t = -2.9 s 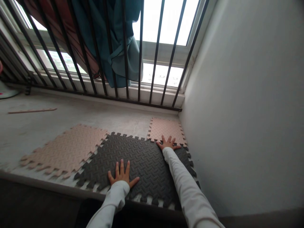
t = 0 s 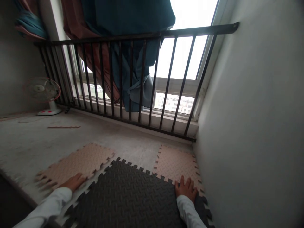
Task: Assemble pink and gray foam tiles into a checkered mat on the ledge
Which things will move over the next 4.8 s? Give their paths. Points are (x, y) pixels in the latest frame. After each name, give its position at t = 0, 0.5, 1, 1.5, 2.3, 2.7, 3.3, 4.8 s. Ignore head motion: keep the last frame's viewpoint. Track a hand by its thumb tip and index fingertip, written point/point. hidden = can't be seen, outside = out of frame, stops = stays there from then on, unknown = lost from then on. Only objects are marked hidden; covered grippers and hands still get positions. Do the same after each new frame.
pink foam tile: hidden (129, 152) (139, 153) (141, 153) stops

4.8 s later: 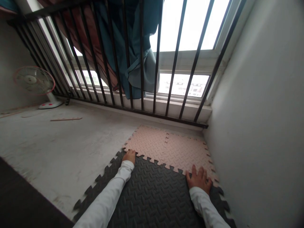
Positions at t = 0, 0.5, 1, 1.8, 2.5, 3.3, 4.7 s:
left hand: (134, 155)/(135, 152) (135, 156)/(132, 150) (137, 159)/(134, 150) (139, 161)/(135, 151) unknown
right hand: (188, 172)/(195, 166) (188, 172)/(194, 166) (188, 172)/(194, 166) (165, 146)/(168, 139) (159, 140)/(165, 136) (161, 143)/(164, 138) (143, 157)/(145, 155)

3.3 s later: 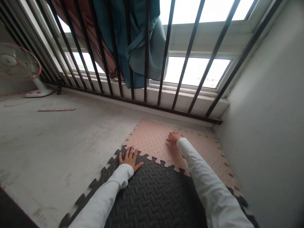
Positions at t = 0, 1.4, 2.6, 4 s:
right hand: (166, 140)/(170, 134) (147, 157)/(149, 153) outside outside

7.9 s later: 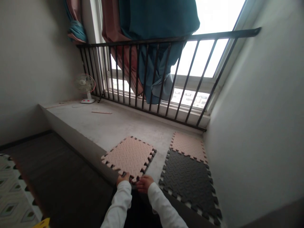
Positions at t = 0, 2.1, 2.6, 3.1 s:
pink foam tile: (188, 146) (133, 154) (129, 152) (129, 152)
right hand: (139, 179)/(140, 177) (122, 173)/(124, 161) unknown

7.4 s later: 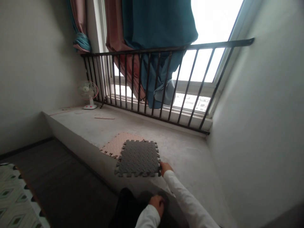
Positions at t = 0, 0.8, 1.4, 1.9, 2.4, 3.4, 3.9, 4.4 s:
pink foam tile: (116, 144) (116, 144) (116, 144) (116, 144) (116, 144) (116, 144) (124, 146) (134, 152)
dark gray foam tile: (139, 158) (188, 181) (190, 181) (194, 181) stops
left hand: (162, 202)/(164, 200) (162, 204)/(165, 193) (170, 209)/(170, 193) (169, 196)/(169, 185) (171, 203)/(172, 191) (153, 188)/(156, 182) (126, 163)/(130, 159) unknown
right hand: (162, 171)/(158, 166) (198, 212)/(203, 195) (197, 210)/(207, 198) (200, 209)/(215, 205) (202, 209)/(219, 207) unknown

